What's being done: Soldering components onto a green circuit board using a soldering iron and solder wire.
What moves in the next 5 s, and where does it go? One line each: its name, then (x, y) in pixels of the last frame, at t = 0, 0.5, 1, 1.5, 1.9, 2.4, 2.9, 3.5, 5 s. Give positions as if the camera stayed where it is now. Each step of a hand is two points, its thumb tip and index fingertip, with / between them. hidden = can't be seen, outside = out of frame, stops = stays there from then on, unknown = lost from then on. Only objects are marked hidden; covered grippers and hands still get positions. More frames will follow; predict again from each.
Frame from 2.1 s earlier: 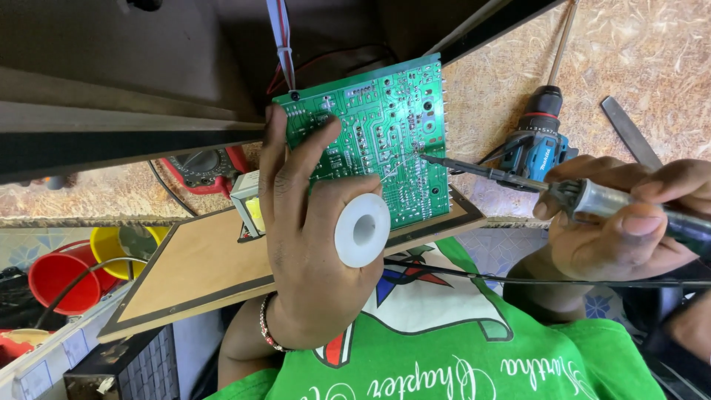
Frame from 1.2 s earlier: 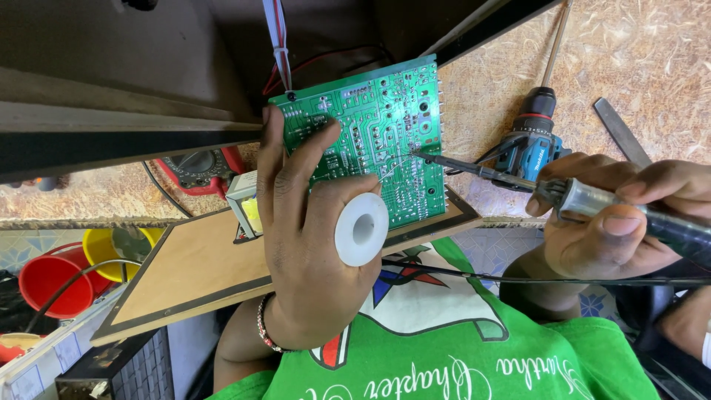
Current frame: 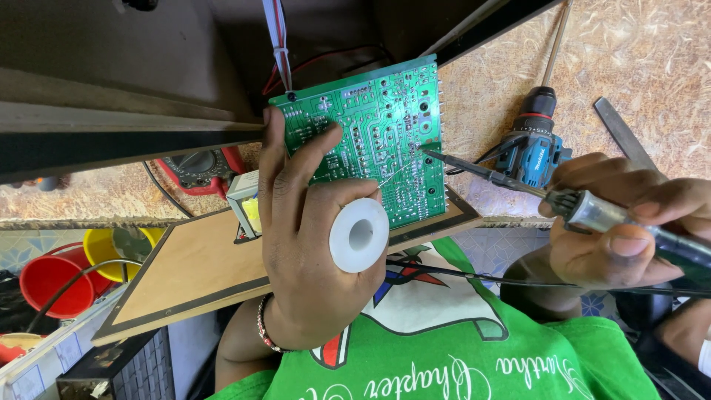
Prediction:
soldering iron: (583, 210) (579, 208) (571, 214) (567, 223) (565, 227) (561, 231) (579, 175) (661, 245) (574, 226)
right hand: (636, 227)/(642, 211) (635, 232)/(640, 211) (609, 236)/(630, 218) (596, 252)/(628, 235) (594, 253)/(627, 237) (580, 257)/(607, 251) (619, 180)/(639, 163) (702, 322)/(699, 276) (607, 240)/(638, 219)

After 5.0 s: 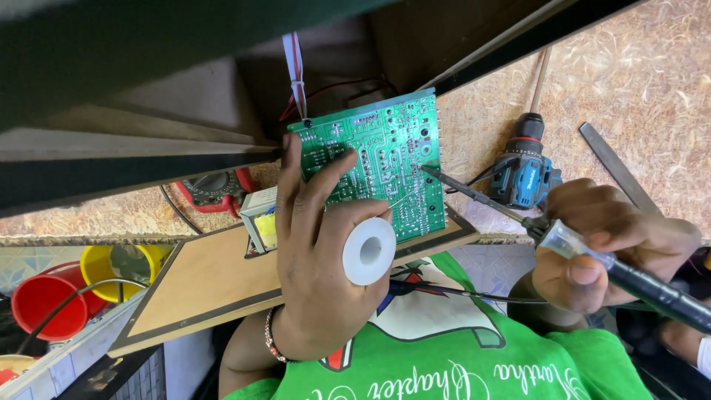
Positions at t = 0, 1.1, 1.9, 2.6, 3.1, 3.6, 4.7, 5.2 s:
soldering iron: (561, 239) (559, 236) (574, 240) outside outside (567, 228) (557, 233) (562, 232)
left hand: (385, 215)/(380, 210) (384, 214)/(381, 213) (384, 216)/(382, 214) (388, 230)/(380, 217) (385, 227)/(377, 217) (390, 210)/(383, 206) stops
right hand: (590, 251)/(617, 232) (592, 254)/(599, 234) (620, 272)/(625, 249) (702, 389)/outside outside/(665, 300) (627, 258)/(606, 218) (599, 258)/(583, 228) (610, 267)/(584, 232)

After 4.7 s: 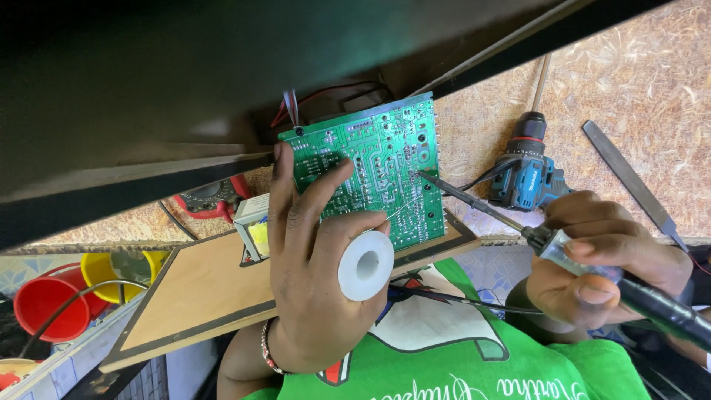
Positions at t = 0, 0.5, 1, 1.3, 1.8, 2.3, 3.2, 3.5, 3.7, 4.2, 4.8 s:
soldering iron: (558, 246) (563, 246) (562, 246) (579, 252) (564, 245) (555, 242) (562, 244) (556, 244) stops
right hand: (602, 273)/(585, 241) (614, 285)/(586, 245) (616, 283)/(588, 242) (639, 291)/(613, 251) (613, 272)/(591, 238) (605, 270)/(585, 238) (615, 274)/(592, 237) (603, 272)/(587, 238) (602, 275)/(586, 242) (602, 278)/(582, 242) (602, 285)/(579, 244)

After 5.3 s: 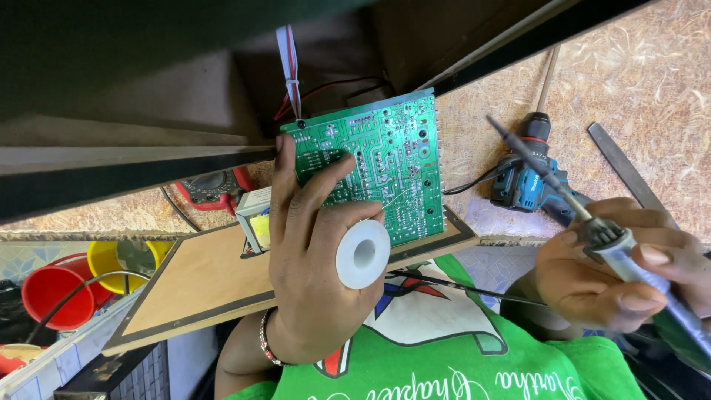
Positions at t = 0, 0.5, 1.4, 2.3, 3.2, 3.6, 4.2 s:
soldering iron: (605, 242) (632, 223) (504, 202) (504, 178) (574, 200) (645, 227) (589, 242)
white spool of solder wire: (363, 253) (358, 255) (313, 227) (278, 256) (361, 226) (363, 229) (360, 239)
green circuit board with attached wooden panel: (367, 174) (367, 184) (372, 184) (369, 177) (381, 172) (380, 173) (368, 186)
left hand: (375, 217)/(372, 212) (378, 224)/(372, 215) (332, 254)/(318, 236) (333, 254)/(329, 246) (378, 196)/(382, 183) (380, 191)/(383, 185) (371, 199)/(376, 201)
right hand: (651, 299)/(632, 251) (622, 293)/(633, 260) (436, 238)/(466, 233) (447, 212)/(463, 213) (527, 289)/(547, 222) (706, 324)/(683, 229) (612, 253)/(554, 252)

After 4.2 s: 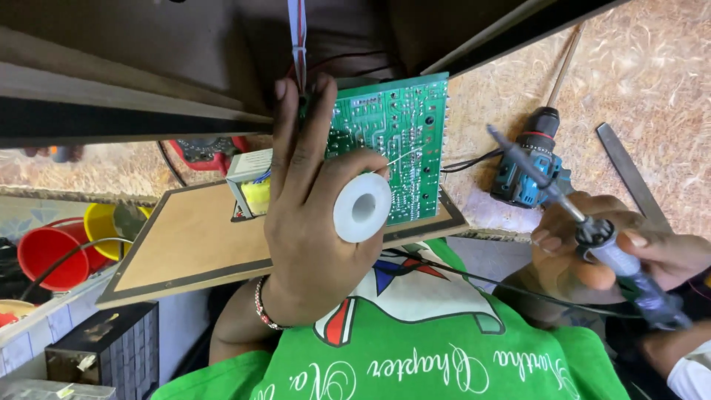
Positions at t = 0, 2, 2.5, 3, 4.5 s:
soldering iron: (594, 236) hidden (561, 215) (561, 211) (567, 210)
white spool of solder wire: (362, 208) (371, 194) (371, 197) stops
green circuit board with attached wooden panel: (375, 153) (374, 137) (373, 137) (373, 135) (372, 141)
left hand: (378, 167)/(382, 170) (366, 143)/(384, 153) (371, 149)/(382, 155) stops

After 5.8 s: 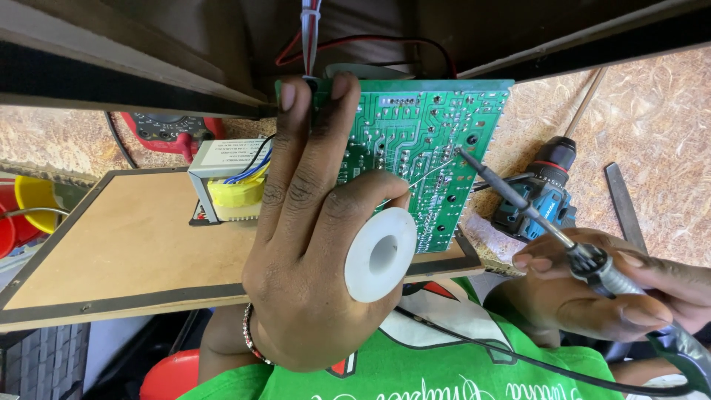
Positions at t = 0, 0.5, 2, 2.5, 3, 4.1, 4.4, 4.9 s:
soldering iron: (587, 260) (584, 281) (593, 302) (620, 293) (586, 290) (583, 294) (580, 295) (629, 280)
white spool of solder wire: (380, 253) (376, 262) (371, 265) (373, 260) (372, 261) (375, 261) stops
left hand: (381, 189)/(398, 196) (392, 200)/(389, 205) (374, 200)/(384, 206) (382, 196)/(391, 202) (378, 195)/(389, 201) (382, 199)/(390, 202) (384, 197)/(391, 204) (390, 200)/(396, 202)
right hand: (680, 319)/(641, 277) (585, 300)/(553, 261) (624, 349)/(566, 293) (689, 394)/(628, 336) (645, 355)/(632, 313) (629, 357)/(603, 313) (620, 367)/(614, 316) (710, 362)/(653, 297)

